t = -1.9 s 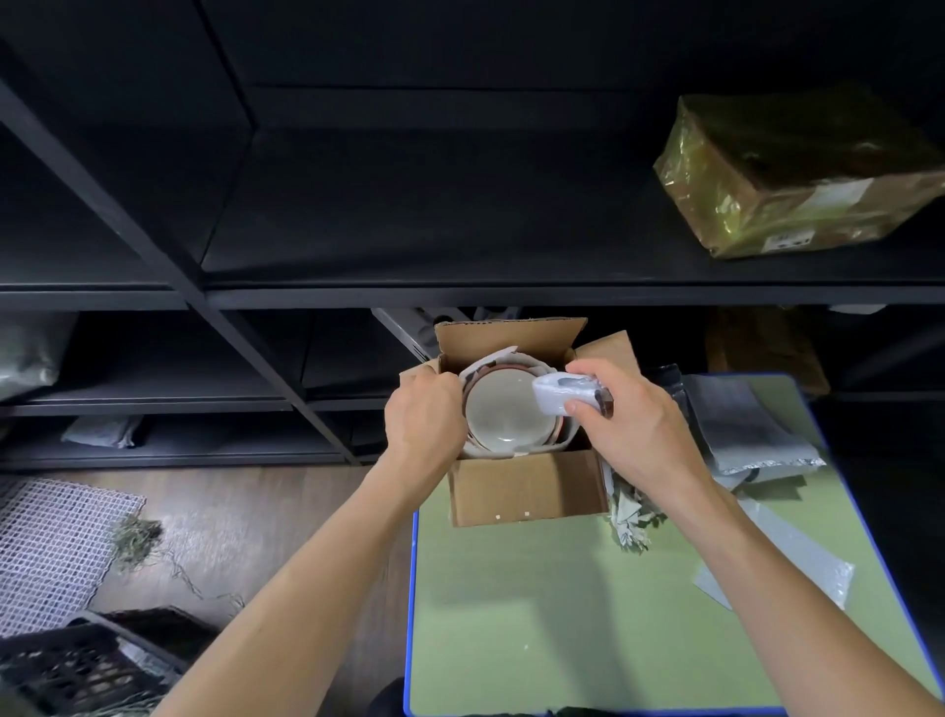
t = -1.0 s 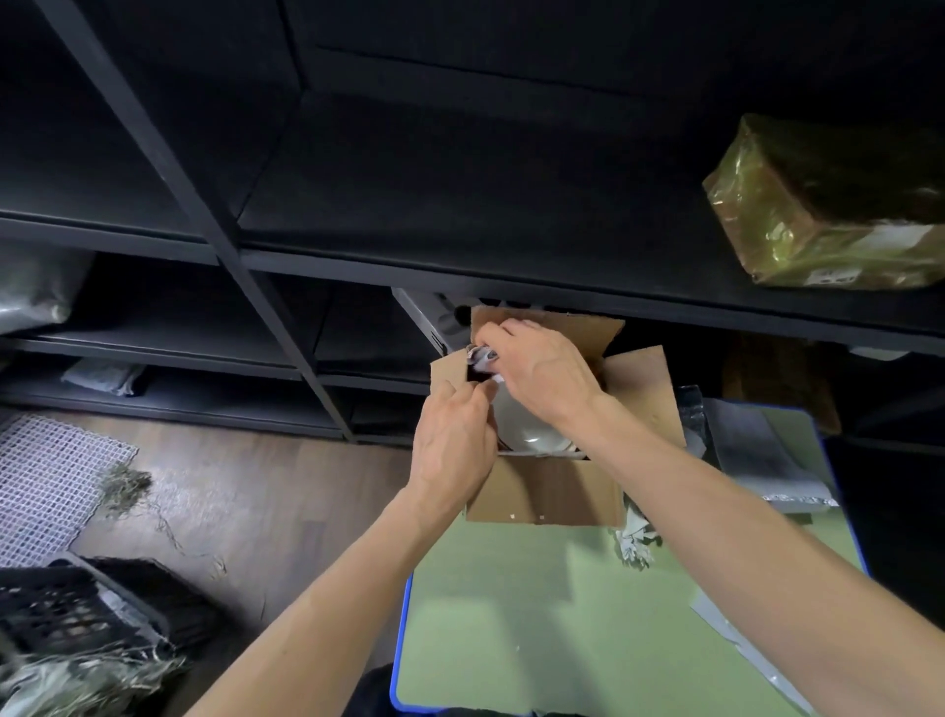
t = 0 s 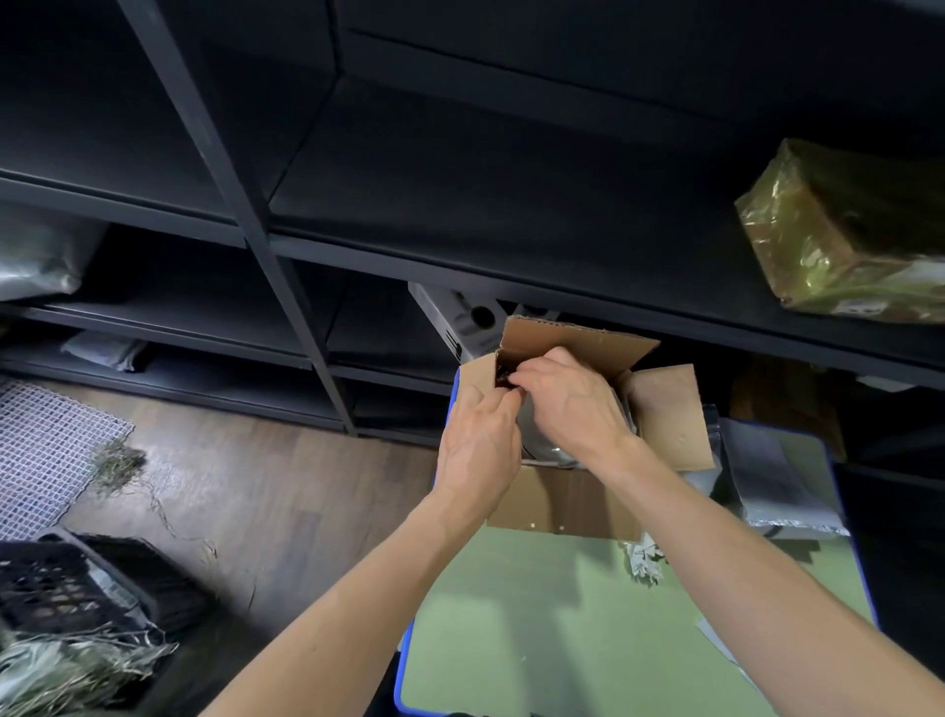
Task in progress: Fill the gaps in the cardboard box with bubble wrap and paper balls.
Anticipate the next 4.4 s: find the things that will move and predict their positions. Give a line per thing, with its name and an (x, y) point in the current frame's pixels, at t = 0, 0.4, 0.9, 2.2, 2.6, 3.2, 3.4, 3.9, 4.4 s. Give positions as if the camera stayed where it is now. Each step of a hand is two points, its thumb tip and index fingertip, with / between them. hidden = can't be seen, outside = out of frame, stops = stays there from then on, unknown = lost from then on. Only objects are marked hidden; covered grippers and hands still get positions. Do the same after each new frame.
large bubble wrap sheet: (778, 480) (778, 480) (778, 480) (778, 480) (814, 493) (871, 584) (860, 594) (819, 569) (814, 580)
left hand: (499, 417)/(517, 403) (505, 422)/(515, 413) (507, 463)/(516, 439) (740, 551)/(738, 523) (751, 549)/(748, 515) (905, 601)/(885, 499) (893, 625)/(887, 510) (842, 580)/(836, 535) (829, 599)/(806, 550)
right hand: (538, 391)/(513, 375) (554, 407)/(516, 378) (589, 455)/(566, 436) (830, 559)/(828, 518) (870, 536)/(856, 521) outside outside (880, 562)/(864, 522) (868, 614)/(880, 586)

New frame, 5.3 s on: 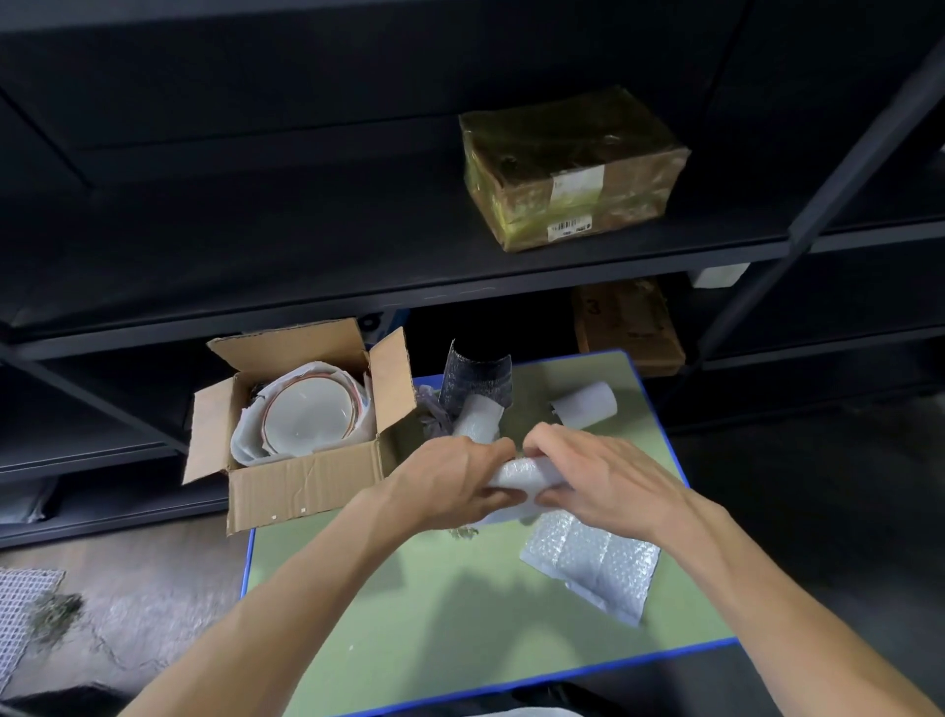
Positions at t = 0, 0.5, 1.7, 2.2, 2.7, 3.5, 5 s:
large bubble wrap sheet: (521, 483) (527, 487) (346, 474) (256, 482) (213, 464) (251, 462) (278, 439)
left hand: (522, 490)/(505, 454) (515, 470)/(484, 471) (336, 484)/(334, 483) (236, 465)/(261, 470) (197, 444)/(219, 413) (238, 480)/(248, 470) (230, 465)/(252, 454)
right hand: (535, 495)/(541, 460) (516, 489)/(545, 461) (345, 479)/(382, 468) (254, 449)/(273, 442) (182, 511)/(184, 434) (261, 470)/(242, 450) (287, 445)/(279, 415)

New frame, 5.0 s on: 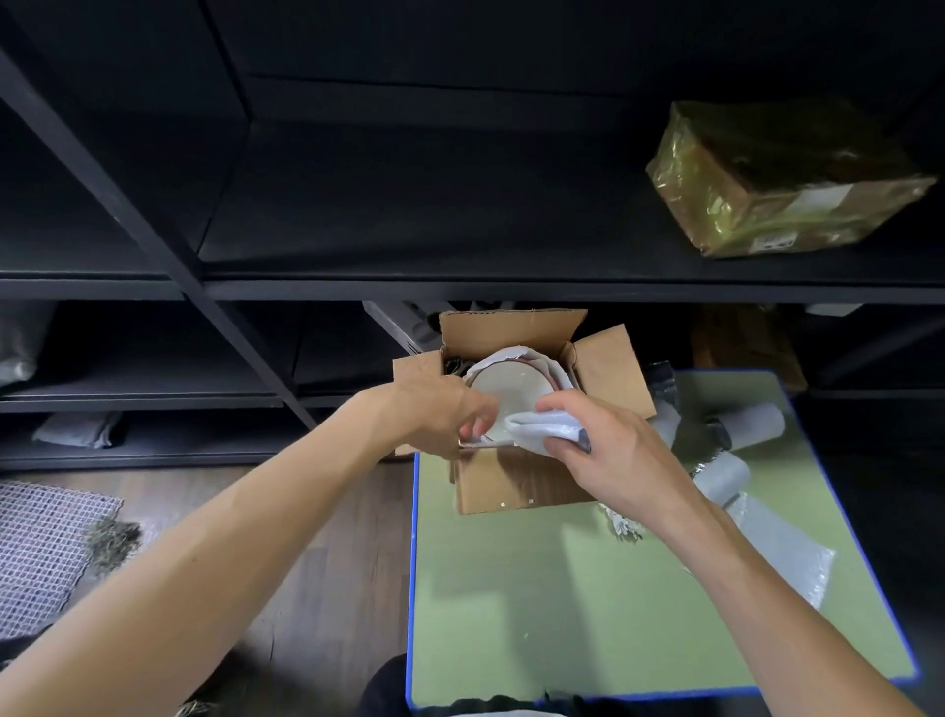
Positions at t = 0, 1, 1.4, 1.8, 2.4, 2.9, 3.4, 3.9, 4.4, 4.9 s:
large bubble wrap sheet: (543, 430) (490, 424) (470, 422) (466, 426) (464, 436) stops
left hand: (455, 444)/(478, 436) (464, 400)/(475, 405) (456, 395)/(470, 401) (449, 403)/(466, 403) (462, 407)/(475, 407) (460, 411)/(472, 412) (458, 407)/(470, 406) (430, 396)/(451, 393) (483, 459)/(488, 457) (655, 506)/(649, 512)
right hand: (552, 438)/(540, 405) (501, 425)/(487, 399) (477, 405)/(481, 409) (465, 415)/(466, 396) (461, 430)/(455, 433) (454, 446)/(467, 458) (466, 459)/(470, 452) (476, 462)/(472, 452) (548, 482)/(533, 471) (663, 509)/(653, 508)

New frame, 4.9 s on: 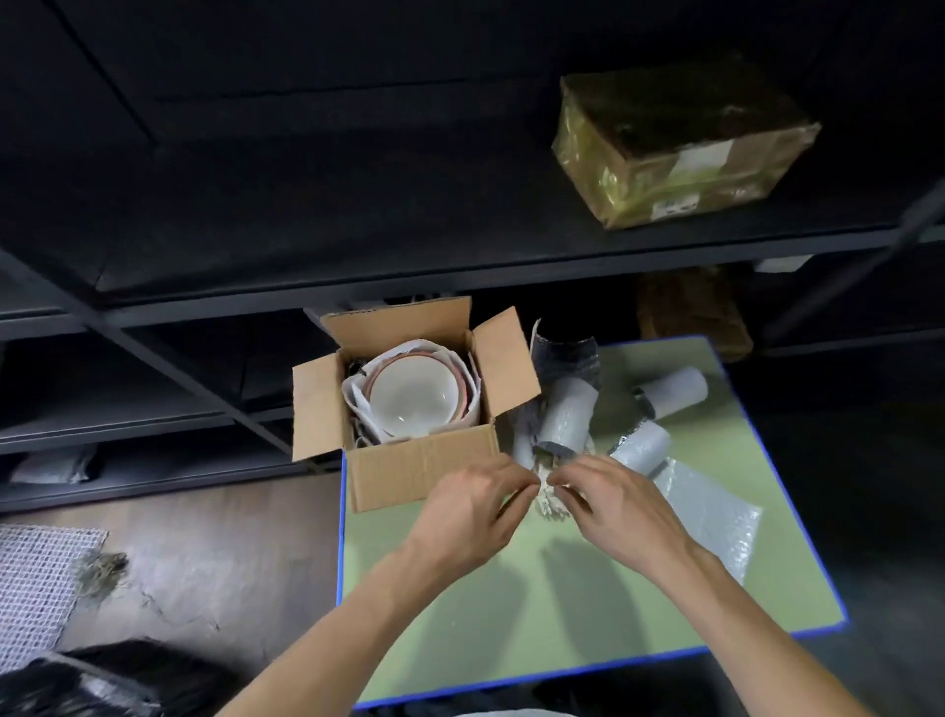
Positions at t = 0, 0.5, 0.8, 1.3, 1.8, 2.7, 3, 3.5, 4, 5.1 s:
curled bubble wrap piece: (641, 449) (631, 460) (618, 473) (621, 453) (621, 451) (612, 441) (616, 436) (598, 436) (595, 439) (432, 440)
left hand: (534, 485)/(536, 492) (587, 488)/(590, 475) (584, 496)/(586, 473) (643, 493)/(632, 447) (614, 466)/(618, 456) (598, 434)/(613, 439) (620, 434)/(621, 444) (606, 439)/(604, 425) (619, 439)/(600, 439) (410, 443)/(405, 443)
right hand: (557, 486)/(552, 486) (674, 473)/(652, 440) (665, 481)/(627, 452) (661, 470)/(651, 469) (652, 466)/(638, 454) (651, 459)/(641, 437) (638, 463)/(635, 445) (627, 476)/(630, 438) (628, 454)/(630, 435) (424, 456)/(417, 441)

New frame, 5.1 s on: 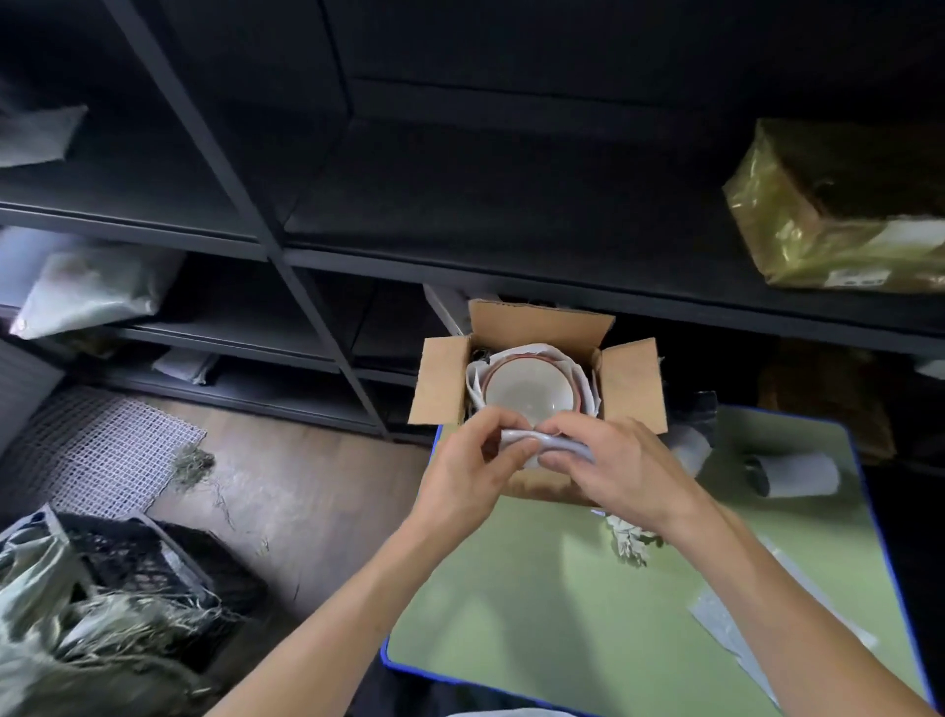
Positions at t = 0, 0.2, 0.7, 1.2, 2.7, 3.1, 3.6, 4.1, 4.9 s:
curled bubble wrap piece: (540, 444) (510, 425) (534, 404) (530, 373) (475, 383) (477, 388) hidden hidden hidden
left hand: (534, 440)/(530, 438) (496, 427)/(490, 421) (505, 414)/(490, 403) (472, 416)/(487, 397) (459, 414)/(466, 407) (496, 402)/(474, 405) (470, 422)/(469, 431) (468, 409)/(467, 423) (471, 404)/(470, 420)
right hand: (544, 456)/(540, 440) (518, 434)/(510, 422) (539, 408)/(539, 397) (553, 375)/(526, 364) (491, 371)/(490, 382) (486, 378)/(474, 380) (480, 391)/(476, 398) (489, 376)/(486, 391) (478, 373)/(480, 383)

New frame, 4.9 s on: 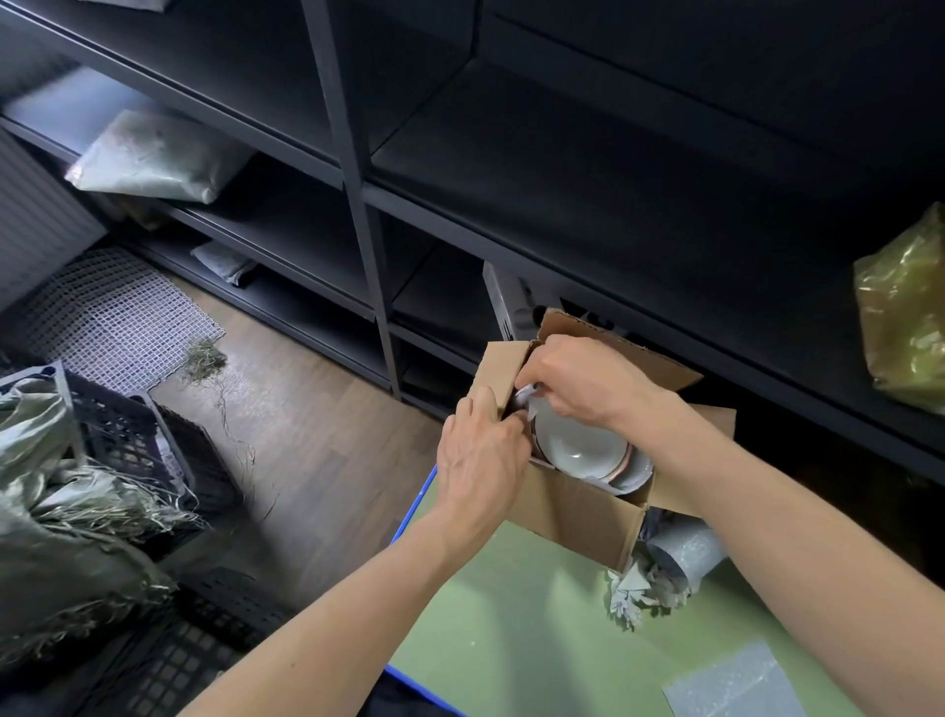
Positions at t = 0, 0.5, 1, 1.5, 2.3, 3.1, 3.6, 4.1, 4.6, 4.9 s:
left hand: (516, 416)/(508, 431) (514, 425)/(510, 434) (514, 429)/(511, 431) (514, 429)/(502, 448) (516, 386)/(530, 391) (506, 389)/(513, 391) (520, 412)/(513, 420) (510, 444)/(504, 450) (504, 435)/(485, 460) (529, 440)/(534, 433)
right hand: (534, 387)/(531, 396) (529, 395)/(523, 398) (531, 398)/(509, 400) (512, 400)/(516, 392) (512, 412)/(518, 399) (524, 422)/(535, 401) (538, 401)/(530, 403) (522, 397)/(523, 415) (554, 402)/(543, 418) (581, 453)/(574, 450)

